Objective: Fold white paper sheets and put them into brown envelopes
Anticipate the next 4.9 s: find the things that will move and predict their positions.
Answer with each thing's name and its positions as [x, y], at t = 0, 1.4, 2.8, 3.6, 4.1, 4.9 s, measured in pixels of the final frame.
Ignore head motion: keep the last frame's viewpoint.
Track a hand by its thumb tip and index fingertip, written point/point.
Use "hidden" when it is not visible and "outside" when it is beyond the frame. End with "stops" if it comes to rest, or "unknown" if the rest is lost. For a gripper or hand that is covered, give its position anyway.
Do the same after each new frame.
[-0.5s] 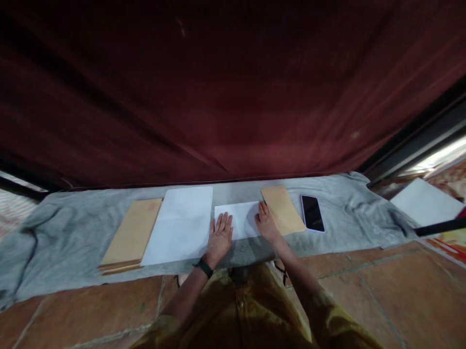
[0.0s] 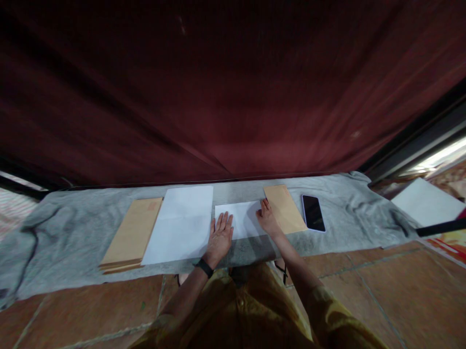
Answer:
folded white paper sheet: [240, 219] [240, 220] [240, 221] [240, 218] [245, 200] [236, 240]
left hand: [231, 230]/[233, 217] [243, 228]/[245, 217] [228, 242]/[232, 229] [237, 238]/[240, 228] [224, 232]/[225, 220] [208, 254]/[224, 239]
right hand: [260, 211]/[260, 200] [249, 221]/[249, 210] [249, 233]/[244, 223] [260, 238]/[259, 237] [249, 213]/[247, 219] [260, 249]/[249, 243]

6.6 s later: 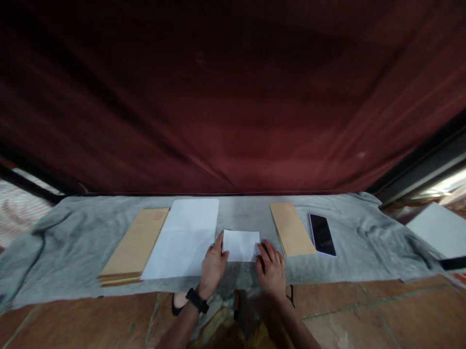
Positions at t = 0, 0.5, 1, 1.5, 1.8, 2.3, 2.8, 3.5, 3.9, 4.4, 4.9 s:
folded white paper sheet: [241, 245] [242, 245] [241, 246] [241, 246] [242, 246] [241, 246] [241, 246] [254, 231] [247, 240] stops
left hand: [224, 253]/[221, 235] [225, 255]/[221, 235] [236, 262]/[240, 245] [247, 280]/[240, 255] [241, 282]/[241, 260] [240, 262]/[243, 249] [238, 256]/[240, 243] [231, 253]/[235, 236] [248, 269]/[249, 252] [251, 277]/[249, 255] [252, 282]/[249, 259]
right hand: [261, 258]/[258, 245] [242, 261]/[238, 248] [244, 264]/[238, 247] [244, 271]/[240, 254] [249, 277]/[247, 260] [248, 265]/[245, 254] [254, 241]/[251, 231] [259, 246]/[262, 247] [255, 255]/[254, 254] [248, 252]/[240, 244] [239, 233]/[233, 226]

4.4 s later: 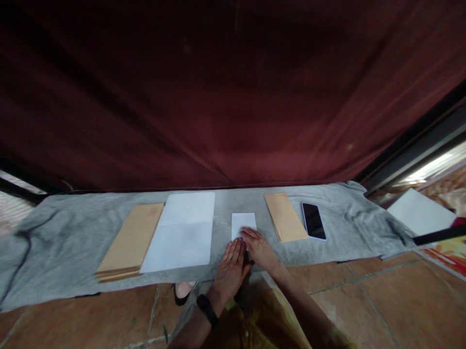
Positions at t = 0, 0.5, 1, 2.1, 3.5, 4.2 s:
folded white paper sheet: [244, 229] [244, 231] [244, 231] [238, 238] [241, 242] [245, 245]
left hand: [249, 264]/[246, 244] [250, 268]/[247, 248] [250, 268]/[247, 248] [228, 265]/[235, 257] [233, 256]/[228, 239] [232, 258]/[229, 240]
right hand: [246, 241]/[238, 235] [236, 224]/[230, 217] [256, 247]/[249, 236] [256, 249]/[247, 246] [258, 248]/[257, 234] [254, 234]/[249, 234]

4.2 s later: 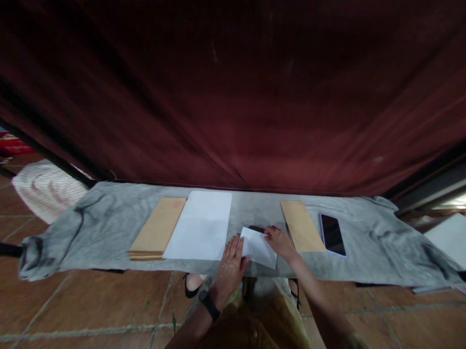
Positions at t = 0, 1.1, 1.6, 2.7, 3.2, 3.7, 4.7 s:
folded white paper sheet: [258, 247] [259, 234] [262, 235] [261, 239] [264, 234] stops
left hand: [246, 258]/[244, 239] [250, 245]/[249, 235] [250, 245]/[248, 240] [248, 242]/[242, 230] [247, 235]/[243, 218] [253, 246]/[255, 235] [188, 238]/[182, 225]
right hand: [268, 238]/[264, 237] [271, 241]/[268, 239] [269, 247]/[266, 242] [271, 250]/[270, 253] [264, 254]/[259, 246] [261, 257]/[257, 243] [270, 258]/[269, 244]

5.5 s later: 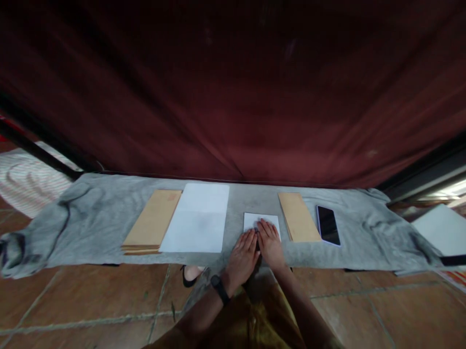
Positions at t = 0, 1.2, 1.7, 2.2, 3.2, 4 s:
brown envelope: [154, 217] [154, 217] [154, 217] [154, 217] [155, 218] [112, 203]
left hand: [256, 252]/[257, 235] [261, 253]/[261, 235] [260, 254]/[260, 237] [258, 265]/[255, 244] [153, 232]/[132, 225] [103, 222]/[88, 232]
right hand: [260, 236]/[256, 224] [269, 239]/[266, 226] [253, 235]/[249, 226] [250, 226]/[246, 217] [259, 246]/[258, 232] [260, 246]/[258, 232]

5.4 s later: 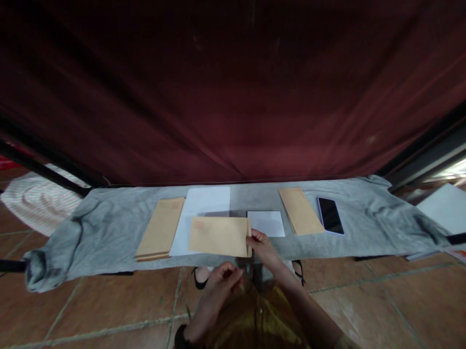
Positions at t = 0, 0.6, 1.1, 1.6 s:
brown envelope: [220, 236] [236, 259] [226, 257] [225, 251]
left hand: [240, 267]/[238, 271] [237, 292]/[237, 239] [230, 280]/[233, 237] [229, 268]/[237, 234]
right hand: [242, 237]/[238, 237] [254, 253]/[247, 253] [254, 251]/[251, 243] [260, 245]/[255, 247]

